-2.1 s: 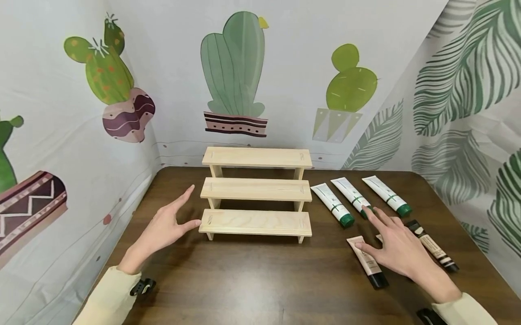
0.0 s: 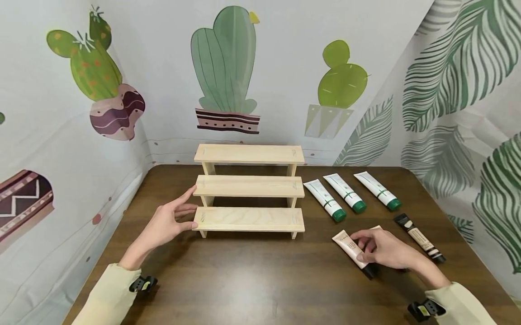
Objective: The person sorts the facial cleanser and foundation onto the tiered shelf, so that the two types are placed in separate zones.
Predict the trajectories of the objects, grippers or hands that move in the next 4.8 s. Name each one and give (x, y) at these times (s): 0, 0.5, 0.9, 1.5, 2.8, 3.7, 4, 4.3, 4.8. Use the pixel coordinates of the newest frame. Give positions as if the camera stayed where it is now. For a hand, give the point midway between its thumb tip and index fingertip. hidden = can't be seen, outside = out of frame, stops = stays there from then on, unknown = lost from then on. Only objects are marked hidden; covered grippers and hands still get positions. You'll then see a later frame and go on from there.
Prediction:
beige BB cream tube with black cap: (355, 253) (355, 253) (354, 253) (350, 247) (338, 224) (333, 211) (325, 205) (317, 195) (300, 179)
right hand: (355, 251) (355, 251) (355, 251) (351, 247) (342, 225) (337, 210) (330, 205) (321, 196) (303, 180)

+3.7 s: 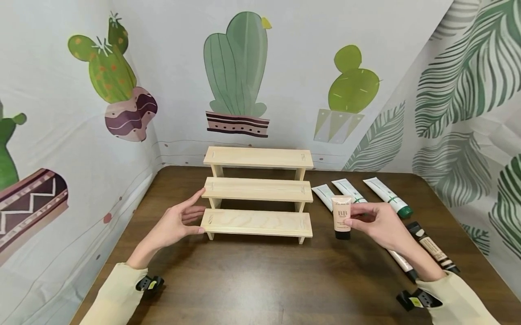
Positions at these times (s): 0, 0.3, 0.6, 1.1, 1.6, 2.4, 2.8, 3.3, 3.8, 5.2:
beige BB cream tube with black cap: (342, 217) (335, 211) (326, 200) (310, 184) (294, 167) (250, 139) (236, 135) (229, 135) stops
right hand: (346, 216) (339, 210) (330, 200) (312, 184) (296, 168) (251, 139) (238, 136) (230, 134) (229, 135) (273, 152)

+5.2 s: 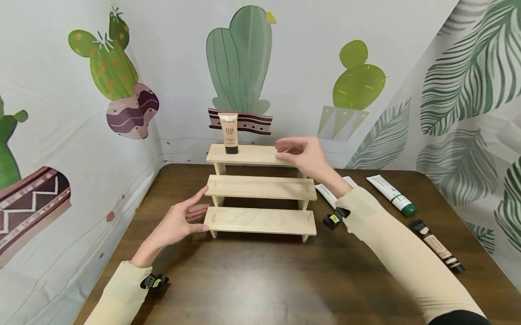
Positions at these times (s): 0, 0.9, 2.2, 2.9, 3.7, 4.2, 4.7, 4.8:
right hand: (277, 150) (333, 188) (398, 230) (406, 246) (399, 246) stops

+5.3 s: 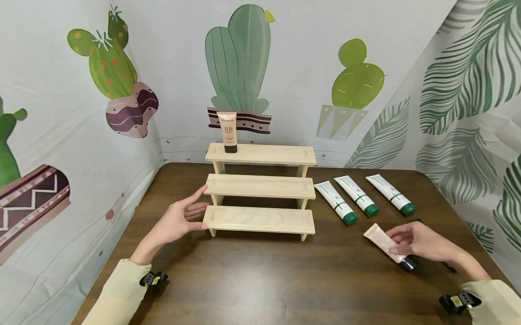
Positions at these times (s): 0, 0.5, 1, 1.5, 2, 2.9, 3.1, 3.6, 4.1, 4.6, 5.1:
beige foundation tube with small print and black cap: (389, 247) (384, 241) (377, 230) (367, 222) (359, 212) (341, 194) (337, 188) (318, 168) (295, 147) (274, 137) (265, 133)
right hand: (390, 245) (387, 240) (380, 230) (372, 222) (364, 213) (345, 195) (340, 188) (321, 167) (298, 148) (276, 137) (268, 134)

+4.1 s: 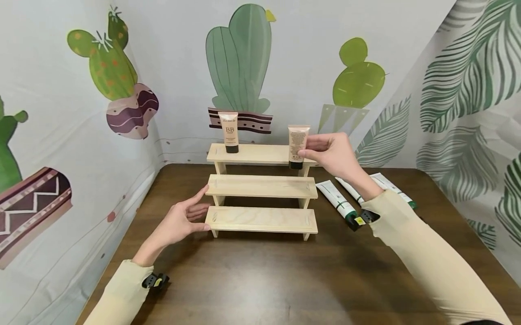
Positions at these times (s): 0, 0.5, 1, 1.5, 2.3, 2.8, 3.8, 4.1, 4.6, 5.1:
beige foundation tube with small print and black cap: (297, 147) (276, 137) (267, 133) (263, 133) stops
right hand: (300, 147) (278, 137) (269, 134) (266, 136) (263, 136) (264, 137) (320, 160) (350, 181) (389, 209) (416, 220)

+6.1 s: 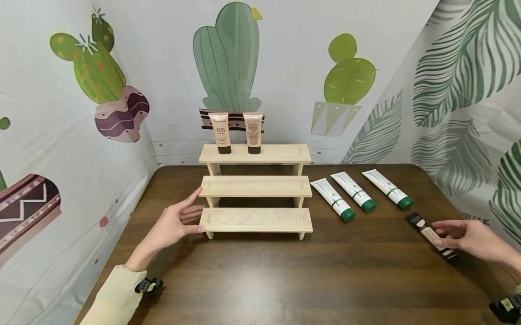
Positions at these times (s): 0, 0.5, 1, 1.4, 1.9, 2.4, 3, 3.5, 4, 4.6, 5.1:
black and beige foundation tube: (432, 237) (432, 237) (431, 238) (429, 238) (427, 238) (426, 239) (413, 229) (388, 211) (370, 200) (353, 187) (337, 173)
right hand: (438, 234) (435, 233) (433, 235) (432, 234) (432, 236) (429, 238) (414, 227) (392, 212) (373, 202) (355, 190) (341, 176)

